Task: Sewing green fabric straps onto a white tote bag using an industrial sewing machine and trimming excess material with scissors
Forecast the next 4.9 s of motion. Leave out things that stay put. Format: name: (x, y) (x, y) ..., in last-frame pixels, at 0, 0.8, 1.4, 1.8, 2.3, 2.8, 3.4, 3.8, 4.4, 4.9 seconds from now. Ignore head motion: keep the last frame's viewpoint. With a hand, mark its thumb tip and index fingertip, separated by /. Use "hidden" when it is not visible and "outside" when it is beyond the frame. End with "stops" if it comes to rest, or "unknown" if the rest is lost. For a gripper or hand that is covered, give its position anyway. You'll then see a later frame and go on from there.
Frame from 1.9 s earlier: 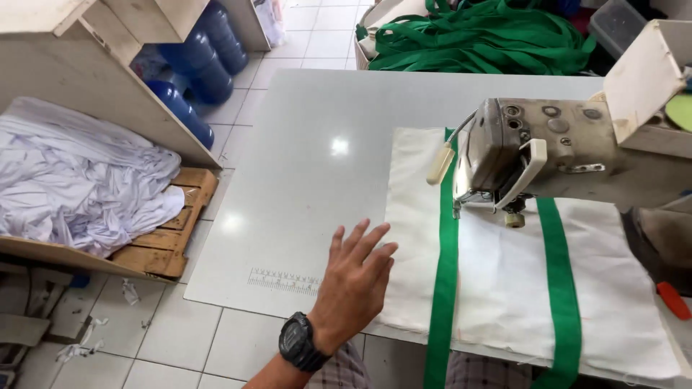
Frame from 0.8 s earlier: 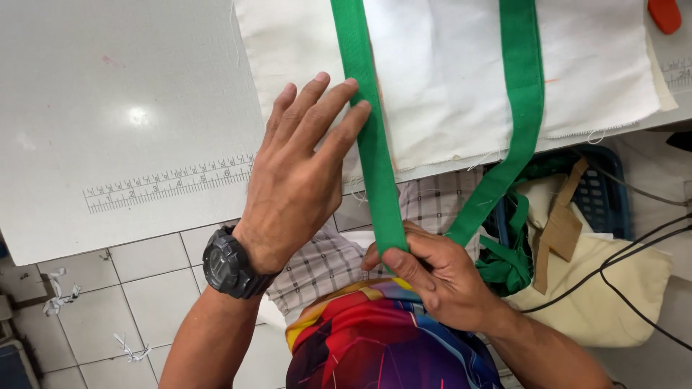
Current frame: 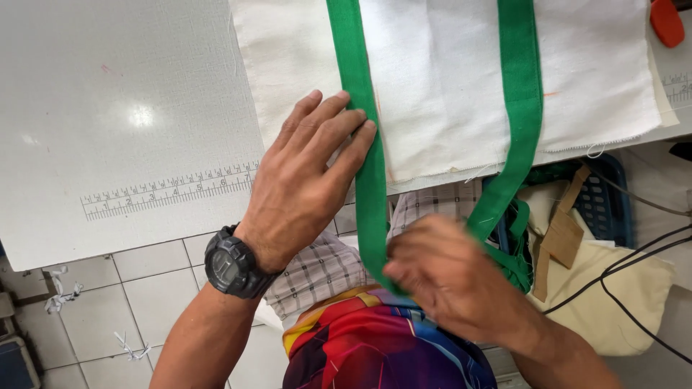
white tote bag panel: (443, 70) (438, 72) (443, 71) (440, 71) (438, 67) (440, 64) (438, 61) (439, 59) (440, 58) (445, 44)
left hand: (357, 143)/(371, 127) (369, 162)/(368, 139) (352, 157)/(366, 141) (353, 157)/(365, 141) (352, 158)/(367, 141) (346, 155)/(365, 138) (353, 160)/(369, 142) (360, 163)/(371, 141) (365, 166)/(375, 144) (367, 167)/(376, 142)
right hand: (393, 275)/(401, 278) (404, 177)/(396, 168) (400, 198)/(404, 171) (426, 177)/(410, 164) (401, 168)/(406, 172) (396, 166)/(403, 168) (392, 165)/(403, 171) (393, 164)/(402, 172) (398, 164)/(403, 172) (403, 165)/(400, 172)

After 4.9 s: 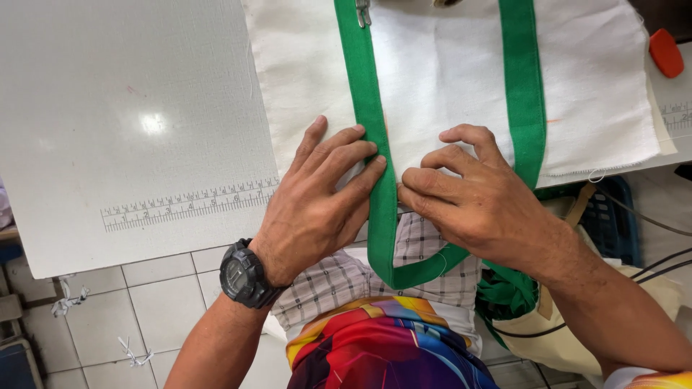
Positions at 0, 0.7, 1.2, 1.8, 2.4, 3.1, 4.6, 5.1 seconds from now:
white tote bag panel: (449, 76) (449, 64) (436, 62) (433, 37) (425, 26) (400, 23) (410, 24) (406, 24)
green fabric strap: (382, 173) (378, 148) (374, 140) (371, 103) (368, 74) (364, 51) (358, 56) (355, 56)
left hand: (374, 188)/(383, 165) (383, 170)/(376, 121) (378, 157)/(372, 108) (373, 119)/(370, 68) (369, 83)/(360, 30) (363, 50)/outside (358, 46)/outside (349, 36)/outside
right hand: (408, 188)/(405, 193) (405, 193)/(408, 187) (401, 178)/(403, 178) (404, 131)/(400, 138) (399, 88)/(398, 101) (402, 68)/(389, 77) unknown

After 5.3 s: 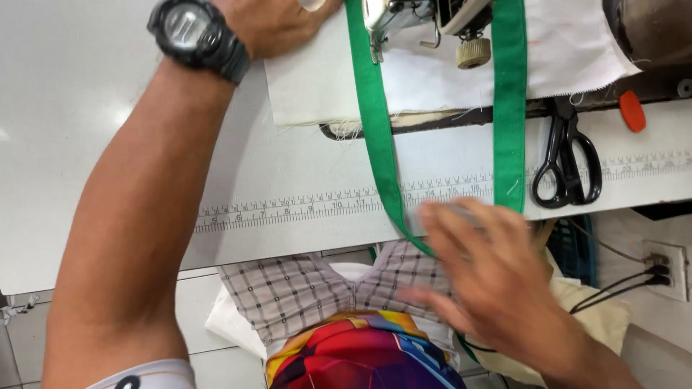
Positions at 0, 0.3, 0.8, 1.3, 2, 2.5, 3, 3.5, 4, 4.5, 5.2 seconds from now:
white tote bag panel: (416, 70) (310, 25) (234, 20) (245, 23) (253, 3) (277, 4) (303, 9) (285, 14) outside (334, 40) (333, 31)
green fabric strap: (370, 92) (386, 68) (387, 56) (385, 52) (392, 55) (378, 51) (391, 55) (390, 58) (387, 72) (388, 81) (388, 73)
left hand: (338, 13)/(284, 41) (333, 97)/(270, 32) (355, 113)/(353, 41) (354, 37)/(340, 58) (356, 80)/(342, 53) (350, 58)/(351, 51) (346, 89)/(345, 48) (333, 101)/(269, 31) (280, 4)/outside outside (452, 160)/(458, 134)
right hand: (399, 298)/(420, 213) (603, 134)/(580, 72) (402, 133)/(410, 89) (422, 31)/(423, 52) (412, 73)/(412, 39) (428, 18)/(466, 52) (452, 18)/(462, 39) (456, 67)/(455, 41) (428, 114)/(411, 79) (417, 157)/(407, 109) (567, 56)/(580, 50)

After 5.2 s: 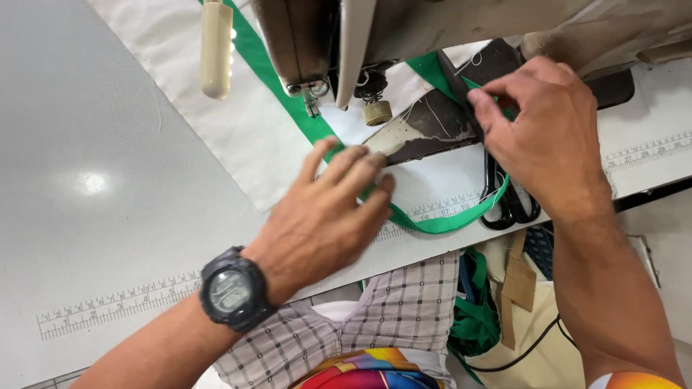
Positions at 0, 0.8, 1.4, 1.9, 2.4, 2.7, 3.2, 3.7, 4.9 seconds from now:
white tote bag panel: (254, 108) outside (192, 83) (157, 127) (124, 117) (143, 105) (238, 90) (225, 99) outside
green fabric strap: (319, 132) (328, 137) (319, 124) (298, 123) (358, 94) (328, 118) (337, 114) (336, 104) (322, 115)
black scissors: (492, 162) (492, 162) (492, 162) (492, 162) (492, 162) (492, 162) (492, 162) (492, 162) (489, 64)
left hand: (387, 204)/(387, 181) (272, 138)/(269, 62) (289, 165)/(266, 106) (300, 166)/(249, 113) (258, 150)/(201, 95) (262, 116)/(218, 60) (292, 127)/(249, 69) (293, 108)/(270, 70) (248, 74)/(195, 8)
right hand: (475, 97)/(485, 90) (460, 116)/(475, 88) unknown

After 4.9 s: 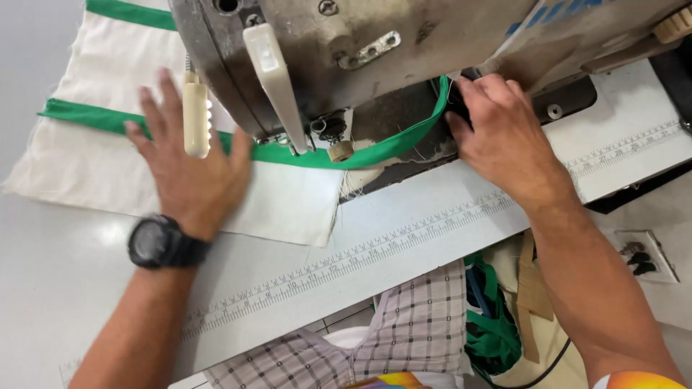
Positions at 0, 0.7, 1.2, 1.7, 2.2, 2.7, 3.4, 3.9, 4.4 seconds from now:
white tote bag panel: (162, 76) (249, 159) (317, 155) (307, 160) (330, 143) (332, 157) (323, 145) (319, 152) (315, 150)
green fabric strap: (314, 159) (304, 173) (300, 183) (291, 188) (288, 190) (285, 197) (279, 191) (265, 194) (287, 191)
black scissors: (456, 99) (495, 140) (524, 170) (502, 147) stops
left hand: (243, 133)/(193, 83) (255, 138)/(238, 119) (325, 244)/(291, 188) (309, 245)/(283, 207) (258, 144)/(263, 97) (278, 183)/(276, 166) (263, 174)/(270, 159) (260, 177)/(264, 165) (286, 198)/(280, 191)

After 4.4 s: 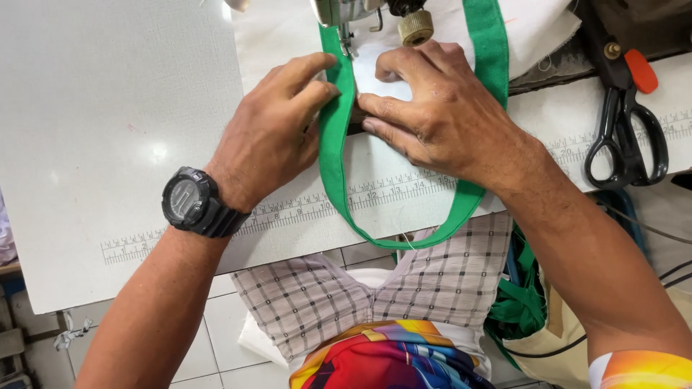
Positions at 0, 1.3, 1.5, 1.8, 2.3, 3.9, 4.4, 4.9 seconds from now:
white tote bag panel: (378, 49) (377, 43) (377, 41) (377, 43) (377, 37) (392, 48) (243, 18) (214, 48)
green fabric strap: (338, 97) (349, 96) (348, 92) (349, 97) (349, 99) (343, 91) (368, 56) (354, 53)
left hand: (336, 105)/(330, 95) (335, 99)/(343, 76) (339, 101)/(342, 76) (337, 102)/(342, 78) (338, 105)/(343, 78) (258, 39)/(262, 31) (322, 80)/(264, 39) (294, 60)/(299, 69)
right hand: (366, 119)/(361, 99) (382, 114)/(365, 90) (378, 116)/(364, 94) (377, 129)/(365, 97) (372, 127)/(365, 96) (448, 241)/(451, 152) (568, 42)/(529, 26) (374, 48)/(372, 37)

